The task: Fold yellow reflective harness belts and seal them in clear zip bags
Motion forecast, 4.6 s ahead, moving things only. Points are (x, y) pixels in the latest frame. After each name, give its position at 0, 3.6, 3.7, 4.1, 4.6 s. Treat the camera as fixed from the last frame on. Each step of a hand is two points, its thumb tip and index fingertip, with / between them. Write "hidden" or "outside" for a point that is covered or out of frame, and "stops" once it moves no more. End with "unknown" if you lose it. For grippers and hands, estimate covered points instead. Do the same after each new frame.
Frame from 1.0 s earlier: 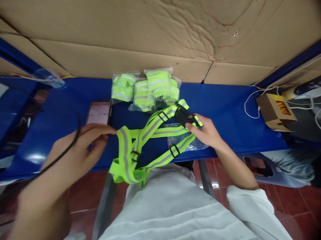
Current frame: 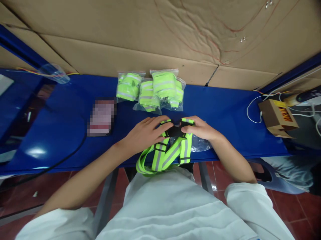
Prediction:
yellow reflective harness belt: (168, 147) (175, 134) (177, 135) (180, 137) (181, 138)
right hand: (180, 130)/(183, 132) (270, 143)/(284, 129) (245, 139)/(247, 122) (201, 141)/(187, 127) (199, 140)/(186, 125)

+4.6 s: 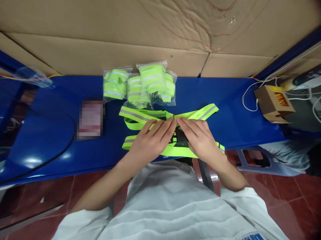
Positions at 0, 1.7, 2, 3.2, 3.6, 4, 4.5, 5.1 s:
yellow reflective harness belt: (173, 133) (171, 129) (172, 127) (169, 127) (172, 127) (170, 130) (168, 128) (171, 123)
left hand: (165, 133)/(175, 122) (164, 91)/(160, 104) (161, 86)/(166, 99) (168, 101)/(170, 108) (175, 110)/(177, 112) (175, 109)/(176, 112) (178, 114)/(175, 100) (184, 128)/(185, 137)
right hand: (193, 133)/(178, 119) (182, 115)/(170, 109) unknown

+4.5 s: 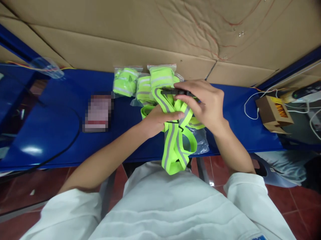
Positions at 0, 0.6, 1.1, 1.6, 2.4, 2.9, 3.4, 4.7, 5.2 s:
yellow reflective harness belt: (176, 127) (179, 122) (181, 121) (181, 122) (177, 124) (176, 124) (179, 125) (177, 128) (176, 127)
left hand: (187, 114)/(184, 101) (192, 128)/(191, 137) (184, 136)/(187, 129) (192, 119)/(192, 104) (176, 89)/(176, 97) (170, 88)/(176, 98) (171, 91)/(177, 95) (183, 111)/(174, 120) (177, 107)/(179, 112)
right hand: (178, 98)/(173, 89) (188, 83)/(186, 94) (191, 100)/(189, 90) (192, 96)/(177, 82) (195, 94)/(191, 87) (200, 94)/(192, 91) (198, 92)/(187, 101) (182, 112)/(184, 117) (182, 106)/(180, 110)

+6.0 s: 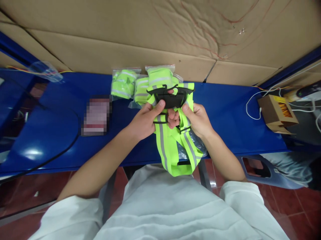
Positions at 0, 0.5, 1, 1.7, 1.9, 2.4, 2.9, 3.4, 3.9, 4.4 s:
yellow reflective harness belt: (173, 128) (174, 127) (173, 126) (174, 132) (174, 131) (176, 123) (173, 128) (174, 117) (173, 118) (169, 108)
left hand: (168, 99)/(174, 102) (164, 93)/(173, 99) (167, 99)/(175, 98) (166, 101)/(173, 107) (169, 101)/(170, 101) (168, 99)/(161, 81) (159, 89)/(167, 96) (166, 95)/(158, 83) (151, 85)/(168, 95) (164, 99)/(158, 86)
right hand: (181, 105)/(176, 117) (180, 103)/(178, 106) (180, 106)/(178, 114) (182, 108)/(179, 98) (181, 107)/(179, 102) (184, 103)/(180, 101) (182, 106)/(178, 97) (180, 97)/(179, 94) (179, 106)/(176, 98) (177, 104)/(173, 98)

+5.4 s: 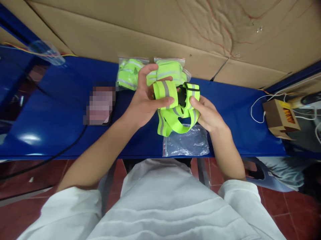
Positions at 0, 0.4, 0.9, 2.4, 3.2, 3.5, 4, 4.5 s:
yellow reflective harness belt: (177, 105) (178, 104) (179, 104) (180, 101) (234, 114) (232, 145) (208, 146) (203, 142)
clear zip bag: (186, 141) (186, 141) (186, 141) (186, 141) (186, 141) (178, 124) (174, 128) (161, 129)
left hand: (175, 99)/(159, 70) (177, 91)/(175, 89) (166, 73)/(183, 88) (182, 103)/(181, 87) (168, 138)/(182, 134) (169, 138)/(170, 138) (194, 145)/(193, 141) (176, 154)/(195, 128)
right hand: (191, 100)/(181, 91) (191, 98)/(190, 83) (184, 107)/(190, 88) (183, 108)/(185, 97) (222, 117)/(236, 109) (222, 147)/(231, 137) (202, 148)/(213, 145) (199, 145)/(208, 140)

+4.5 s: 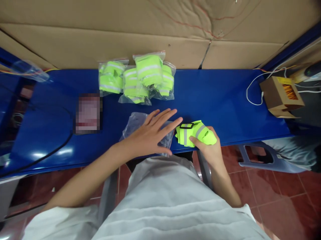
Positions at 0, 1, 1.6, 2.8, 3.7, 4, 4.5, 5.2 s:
yellow reflective harness belt: (195, 134) (189, 135) (180, 135) (150, 117) (149, 120) (148, 119) (149, 121) (153, 125)
clear zip bag: (143, 129) (154, 130) (155, 130) (153, 113) (152, 116) (150, 115) (152, 117) (155, 121)
left hand: (169, 150)/(181, 121) (185, 149)/(190, 123) (183, 141)/(194, 128) (143, 92)/(148, 97) (145, 98)/(145, 96) (146, 99)/(144, 96) (150, 102)/(148, 98) (155, 107)/(154, 102)
right hand: (190, 138)/(200, 132) (185, 137)/(193, 132) (186, 139)/(184, 138) (169, 100)/(175, 102) (166, 102)/(172, 102) (166, 102)/(173, 102) (165, 102)/(171, 103) (163, 105)/(168, 107)

